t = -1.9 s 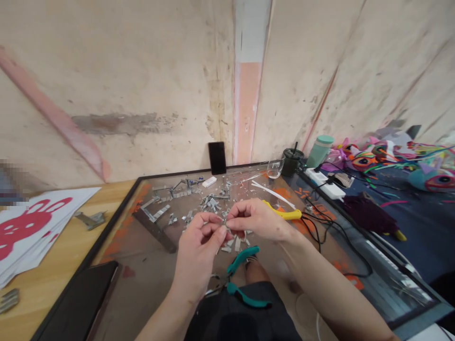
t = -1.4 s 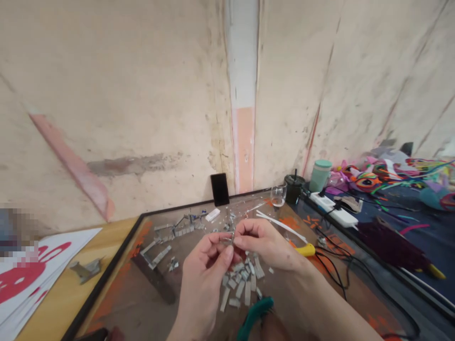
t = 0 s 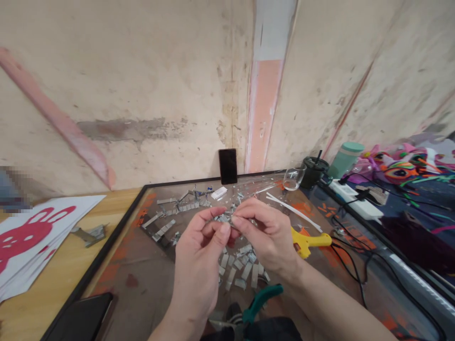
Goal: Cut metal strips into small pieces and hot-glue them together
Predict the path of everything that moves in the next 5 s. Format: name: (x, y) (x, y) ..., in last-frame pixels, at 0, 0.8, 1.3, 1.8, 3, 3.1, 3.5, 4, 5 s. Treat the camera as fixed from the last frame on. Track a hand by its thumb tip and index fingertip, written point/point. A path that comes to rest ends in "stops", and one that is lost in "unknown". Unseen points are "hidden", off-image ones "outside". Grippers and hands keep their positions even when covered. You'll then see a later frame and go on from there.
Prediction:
small thin metal strip assembly: (227, 219) (229, 220) (229, 219) (230, 221) (201, 211) (203, 212) (200, 218) (197, 226) (203, 222)
teal-handled pliers: (249, 314) (249, 314) (249, 314) (249, 314) (279, 250) (274, 245) (246, 235) (254, 234) (253, 243)
left hand: (232, 222)/(223, 211) (229, 229)/(229, 217) (228, 226)/(228, 220) (226, 226)/(229, 227) (197, 215)/(200, 218) (197, 215)/(200, 218) (196, 218)/(197, 221) (198, 220)/(196, 231) (199, 227)/(203, 233)
right hand: (236, 217)/(234, 230) (235, 216)/(236, 227) (233, 219)/(234, 237) (232, 224)/(236, 242) (316, 251)/(262, 254) (306, 265)/(258, 243) (254, 261)/(237, 226) (262, 255)/(241, 221) (264, 259)/(242, 226)

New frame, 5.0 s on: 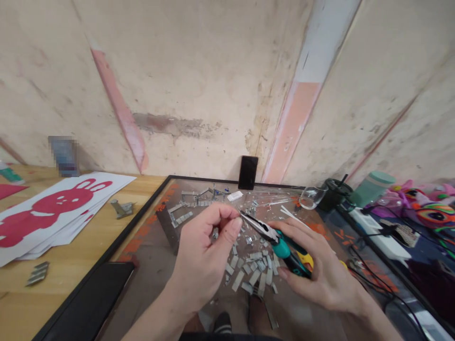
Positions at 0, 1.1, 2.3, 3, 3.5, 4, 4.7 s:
small thin metal strip assembly: (240, 215) (238, 211) (231, 207) (235, 208) (235, 208) (235, 206) (243, 214)
left hand: (236, 219)/(238, 225) (231, 215)/(236, 220) (228, 206)/(230, 214) (233, 212)/(236, 220) (234, 212)/(237, 219) (234, 214)/(237, 215) (242, 218)/(244, 221)
right hand: (283, 265)/(269, 228) (276, 267)/(264, 230) (278, 265)/(268, 229) (272, 261)/(264, 224) (273, 262)/(264, 226) (272, 262)/(264, 224) (274, 266)/(262, 227)

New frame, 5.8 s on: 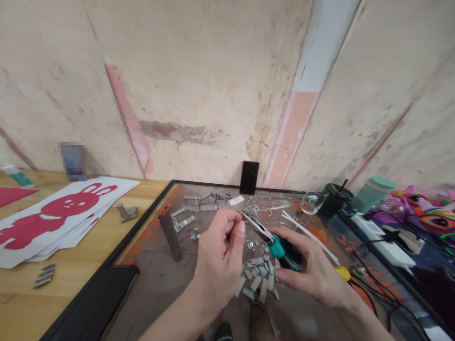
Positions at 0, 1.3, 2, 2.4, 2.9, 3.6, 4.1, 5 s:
small thin metal strip assembly: (242, 216) (232, 210) (225, 203) (239, 214) (253, 223) (256, 227) (255, 229) (250, 229)
teal-handled pliers: (276, 246) (271, 248) outside (243, 340) (244, 332) stops
left hand: (241, 225)/(245, 230) (229, 210)/(229, 215) (220, 204)/(219, 207) (236, 214)/(235, 218) (246, 224)/(248, 226) (252, 225)/(251, 229) (252, 228)/(251, 228) (247, 223)/(247, 227)
right hand: (275, 272)/(264, 236) (275, 274)/(261, 234) outside/(235, 322) outside/(237, 308) (251, 232)/(249, 238) (256, 233)/(258, 244) (256, 236)/(260, 247) (250, 237)/(254, 245)

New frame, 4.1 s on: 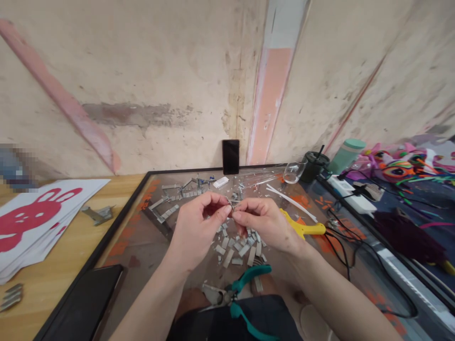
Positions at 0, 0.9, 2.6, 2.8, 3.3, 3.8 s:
small thin metal strip assembly: (232, 207) (227, 208) (209, 198) (210, 198) (212, 200) hidden
yellow hot glue gun: (300, 228) (300, 228) (300, 228) (296, 227) (322, 207) (287, 184)
left hand: (229, 207)/(229, 207) (224, 202)/(224, 207) (204, 193)/(203, 191) unknown
right hand: (232, 214)/(238, 224) (227, 216)/(233, 222) (308, 234)/(296, 221) (311, 238)/(294, 222) (319, 223)/(307, 207) (272, 200)/(264, 198)

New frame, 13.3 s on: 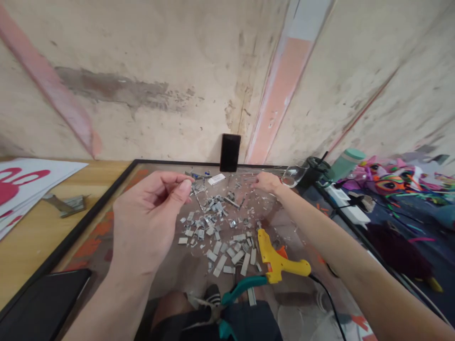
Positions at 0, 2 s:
right hand: (253, 184)/(254, 181) (280, 182)/(273, 183)

